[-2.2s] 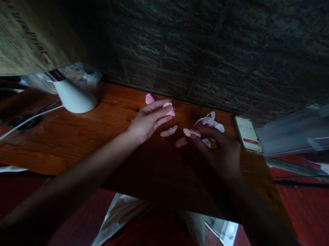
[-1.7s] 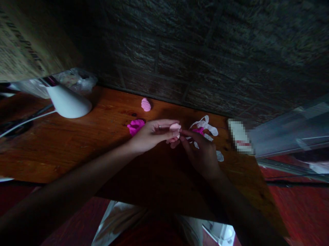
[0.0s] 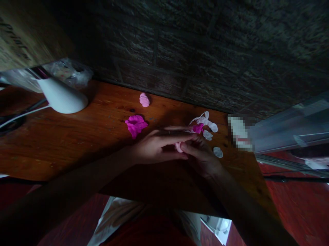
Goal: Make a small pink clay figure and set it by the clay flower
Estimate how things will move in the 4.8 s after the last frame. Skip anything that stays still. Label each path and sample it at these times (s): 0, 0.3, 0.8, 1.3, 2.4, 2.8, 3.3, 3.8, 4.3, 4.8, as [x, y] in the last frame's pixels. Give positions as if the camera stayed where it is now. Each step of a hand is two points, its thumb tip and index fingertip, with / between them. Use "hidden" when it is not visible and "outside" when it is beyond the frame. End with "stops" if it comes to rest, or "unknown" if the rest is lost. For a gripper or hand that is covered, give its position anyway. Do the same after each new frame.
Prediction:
small light pink clay piece: [179, 147] [179, 146] [178, 149] [181, 140] [182, 133] [183, 133] [182, 137] [185, 142] [181, 141] [184, 142]
left hand: [186, 158]/[201, 139] [186, 150]/[195, 143] [181, 147]/[187, 141] [183, 132]/[189, 128] [181, 136]/[189, 128] [180, 136]/[193, 121] [185, 146]/[192, 132] [186, 148]/[195, 127] [180, 137]/[187, 125] [173, 126]/[180, 120]
right hand: [180, 145]/[178, 141] [181, 143]/[173, 140] [179, 144]/[174, 138] [182, 140]/[179, 130] [183, 138]/[182, 128] [181, 138]/[177, 129] [186, 134]/[177, 135] [185, 132]/[181, 144] [184, 141]/[178, 135] [184, 142]/[183, 134]

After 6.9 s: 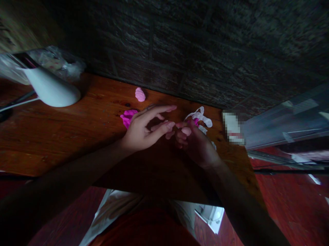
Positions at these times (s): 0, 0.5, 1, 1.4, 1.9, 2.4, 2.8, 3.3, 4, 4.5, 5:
small light pink clay piece: [186, 131] [196, 133] [189, 136] [183, 139] [180, 136] [177, 133] [188, 131] [181, 133] [175, 139] [177, 129] [182, 130]
left hand: [172, 125]/[176, 109] [167, 114]/[171, 107] [166, 115]/[172, 107] [167, 116]/[172, 108] [167, 117]/[173, 110] [167, 117]/[173, 111] [172, 125]/[178, 118] [181, 138]/[185, 134] [177, 142]/[182, 133] [177, 130]/[184, 120] [175, 134]/[190, 125]
right hand: [188, 121]/[178, 127] [194, 113]/[197, 140] [184, 126]/[180, 126] [179, 129]/[176, 128] [187, 117]/[190, 140] [179, 135]/[176, 129] [188, 120]/[177, 127] [182, 121]/[168, 129] [176, 135]/[166, 139] [176, 131]/[169, 129] [180, 131]/[174, 133]

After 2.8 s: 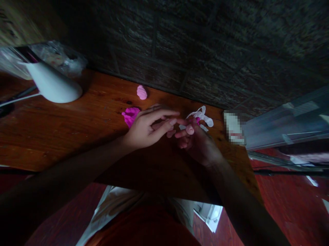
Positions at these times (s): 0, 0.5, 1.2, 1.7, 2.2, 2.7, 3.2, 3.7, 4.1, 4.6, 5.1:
small light pink clay piece: [190, 130] [183, 132] [177, 138] [178, 128] [184, 128] [179, 129] [177, 135] [185, 130] [184, 132] [184, 133] [179, 128]
left hand: [174, 123]/[181, 116] [183, 137]/[187, 133] [179, 141]/[184, 132] [179, 129]/[186, 119] [177, 133]/[192, 123] [179, 135]/[187, 126] [181, 138]/[179, 135] [181, 136]/[183, 125] [172, 119]/[171, 119] [176, 124]/[175, 124] [178, 133]/[182, 125]
right hand: [191, 119]/[178, 126] [185, 120]/[170, 127] [178, 133]/[168, 137] [178, 130]/[171, 128] [182, 130]/[176, 132] [180, 129]/[174, 133] [174, 134]/[173, 135] [180, 133]/[176, 130] [178, 131]/[171, 131] [183, 127]/[174, 129] [183, 129]/[178, 122]

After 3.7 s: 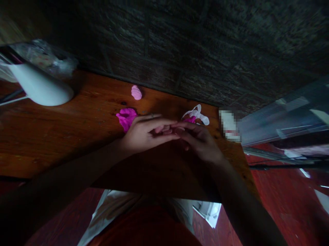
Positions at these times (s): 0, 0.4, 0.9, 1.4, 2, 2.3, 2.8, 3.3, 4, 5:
small light pink clay piece: [180, 129] [179, 131] [180, 131] [174, 127] [170, 130] [173, 129] [175, 132] [176, 127] [174, 132] [180, 132]
left hand: [177, 135]/[178, 123] [167, 118]/[166, 118] [170, 123]/[170, 124] [174, 132]/[177, 124] [176, 134]/[179, 127] [174, 130]/[175, 131] [177, 137]/[187, 126] [173, 132]/[187, 118] [176, 140]/[183, 127] [175, 134]/[182, 118]
right hand: [176, 132]/[171, 130] [174, 130]/[167, 131] [178, 126]/[169, 128] [178, 128]/[173, 121] [172, 130]/[169, 126] [177, 130]/[170, 125] [176, 126]/[173, 126] [178, 127]/[174, 123] [179, 126]/[171, 126] [184, 122]/[175, 140]

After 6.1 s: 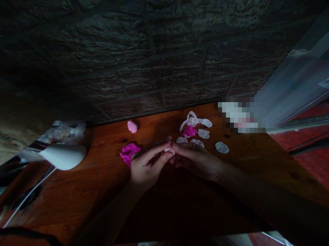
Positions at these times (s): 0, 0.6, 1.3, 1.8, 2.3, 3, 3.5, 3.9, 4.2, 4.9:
left hand: [170, 152]/[173, 143] [175, 158]/[175, 147] [171, 153]/[176, 146] [172, 154]/[177, 142] [169, 146]/[170, 139] [169, 148]/[168, 139] [171, 149]/[170, 145] [172, 150]/[173, 149] [170, 147]/[168, 139] [174, 150]/[172, 146]
right hand: [173, 146]/[167, 153] [170, 153]/[168, 164] [170, 153]/[168, 157] [174, 147]/[172, 154] [171, 148]/[169, 154] [172, 150]/[167, 139] [172, 148]/[170, 148] [173, 150]/[171, 148] [172, 151]/[168, 143] [171, 155]/[167, 150]

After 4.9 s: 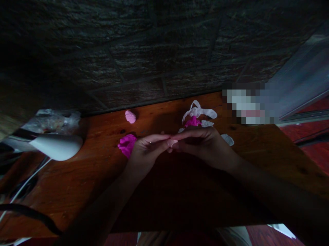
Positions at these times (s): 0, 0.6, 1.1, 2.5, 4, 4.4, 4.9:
small light pink clay piece: [174, 143] [172, 141] [172, 139] [168, 136] [174, 140] [175, 141] [177, 144]
left hand: [176, 142]/[173, 138] [177, 145]/[175, 137] [176, 139]/[178, 136] [168, 132]/[171, 132] [180, 154]/[172, 136] [177, 147]/[174, 137] [181, 151]/[180, 143]
right hand: [172, 148]/[168, 143] [175, 145]/[172, 138] [175, 141]/[171, 137] [174, 142]/[168, 132] [173, 147]/[170, 136] [175, 140]/[172, 136] [175, 139]/[171, 135]

